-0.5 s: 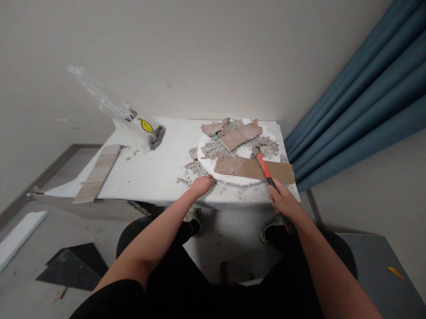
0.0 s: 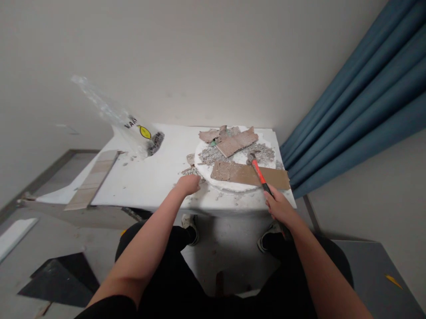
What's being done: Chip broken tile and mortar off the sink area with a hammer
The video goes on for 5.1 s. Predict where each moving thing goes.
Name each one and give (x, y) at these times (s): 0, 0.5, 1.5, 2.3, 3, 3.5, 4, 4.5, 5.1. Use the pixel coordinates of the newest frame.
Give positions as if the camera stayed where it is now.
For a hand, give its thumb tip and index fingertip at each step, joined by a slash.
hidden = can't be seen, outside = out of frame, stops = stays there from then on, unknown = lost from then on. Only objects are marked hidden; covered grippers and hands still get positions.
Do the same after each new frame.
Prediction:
red and black claw hammer: (264, 183) (264, 182) (265, 181) (265, 182) (266, 179) (271, 177) (267, 179) (264, 182) (263, 182)
left hand: (196, 188)/(197, 187) (233, 173)/(234, 173) (240, 158)/(239, 158) (245, 162)/(243, 163) (245, 164)/(245, 157) (245, 164)/(243, 156) (246, 165)/(245, 155) (245, 165)/(244, 155) (237, 164)/(240, 152)
right hand: (263, 192)/(260, 186) (264, 192)/(260, 184) (267, 191)/(262, 183) (267, 191)/(262, 183) (269, 190)/(263, 181) (271, 189)/(266, 178) unknown

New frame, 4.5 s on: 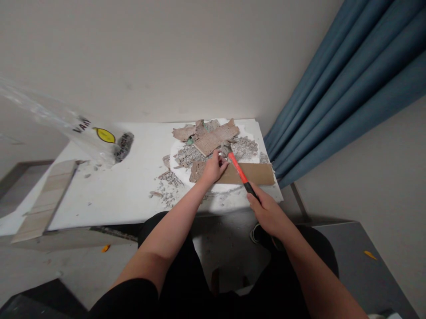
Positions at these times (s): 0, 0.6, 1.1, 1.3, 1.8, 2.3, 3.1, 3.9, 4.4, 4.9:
red and black claw hammer: (246, 183) (245, 183) (243, 185) (242, 184) (234, 183) (234, 181) (245, 179) (250, 179) (252, 179) (254, 179)
left hand: (227, 163)/(224, 152) (219, 162)/(220, 149) (213, 158)/(214, 145) (206, 156)/(206, 143) (187, 177)/(187, 172) (170, 189)/(169, 188) (177, 183)/(175, 181) (202, 155)/(199, 155) (223, 155)/(220, 150) (225, 157)/(224, 156)
right hand: (247, 195)/(242, 181) (247, 195)/(243, 181) (246, 195)/(241, 183) (244, 195)/(239, 184) (236, 194)/(232, 183) (235, 193)/(231, 182) (244, 191)/(241, 179) (251, 190)/(246, 180) unknown

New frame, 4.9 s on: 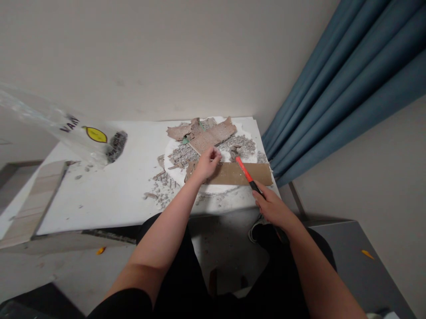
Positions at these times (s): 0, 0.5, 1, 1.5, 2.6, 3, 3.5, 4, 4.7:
left hand: (221, 157)/(220, 157) (225, 156)/(225, 156) (225, 160)/(224, 161) (225, 160)/(224, 162) (226, 163)/(223, 153) stops

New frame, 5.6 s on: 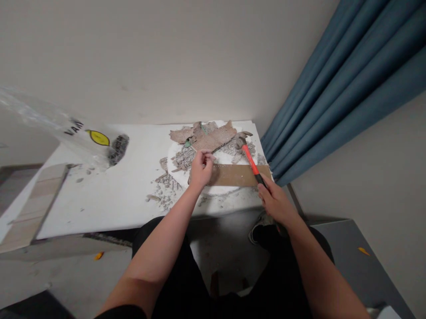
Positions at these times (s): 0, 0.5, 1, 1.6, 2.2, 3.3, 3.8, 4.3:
red and black claw hammer: (256, 173) (233, 154) (225, 153) stops
left hand: (210, 161)/(211, 153) (240, 233)/(242, 221) (236, 229)/(236, 213) (233, 232)/(233, 215) (231, 236)/(231, 219) (227, 239)/(229, 222) (228, 238)/(230, 221) (235, 233)/(239, 217)
right hand: (258, 186)/(255, 173) (236, 161)/(235, 150) (230, 159)/(230, 153) (225, 167)/(225, 169) (213, 167)/(212, 168) (211, 167)/(211, 168) (210, 163)/(210, 164) (186, 171)/(187, 171)

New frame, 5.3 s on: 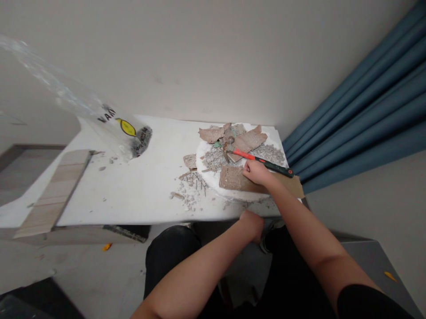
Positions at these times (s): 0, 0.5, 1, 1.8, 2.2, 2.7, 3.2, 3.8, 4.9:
right hand: (245, 171)/(245, 172) (248, 166)/(247, 167) (228, 178)/(225, 178) (247, 169)/(248, 170) (248, 170)/(247, 172) (250, 165)/(248, 166) (227, 183)/(226, 183) (250, 171)/(251, 173) (250, 170)/(249, 172)

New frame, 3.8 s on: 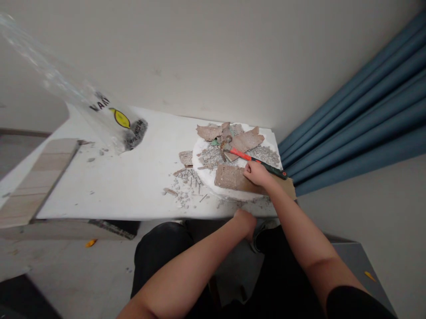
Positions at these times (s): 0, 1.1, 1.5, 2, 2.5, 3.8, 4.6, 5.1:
right hand: (246, 171)/(246, 173) (246, 170)/(245, 172) (246, 170)/(244, 171) (249, 166)/(248, 168) (220, 185)/(220, 185) (248, 171)/(248, 171) (254, 165)/(251, 164) (223, 182)/(221, 181)

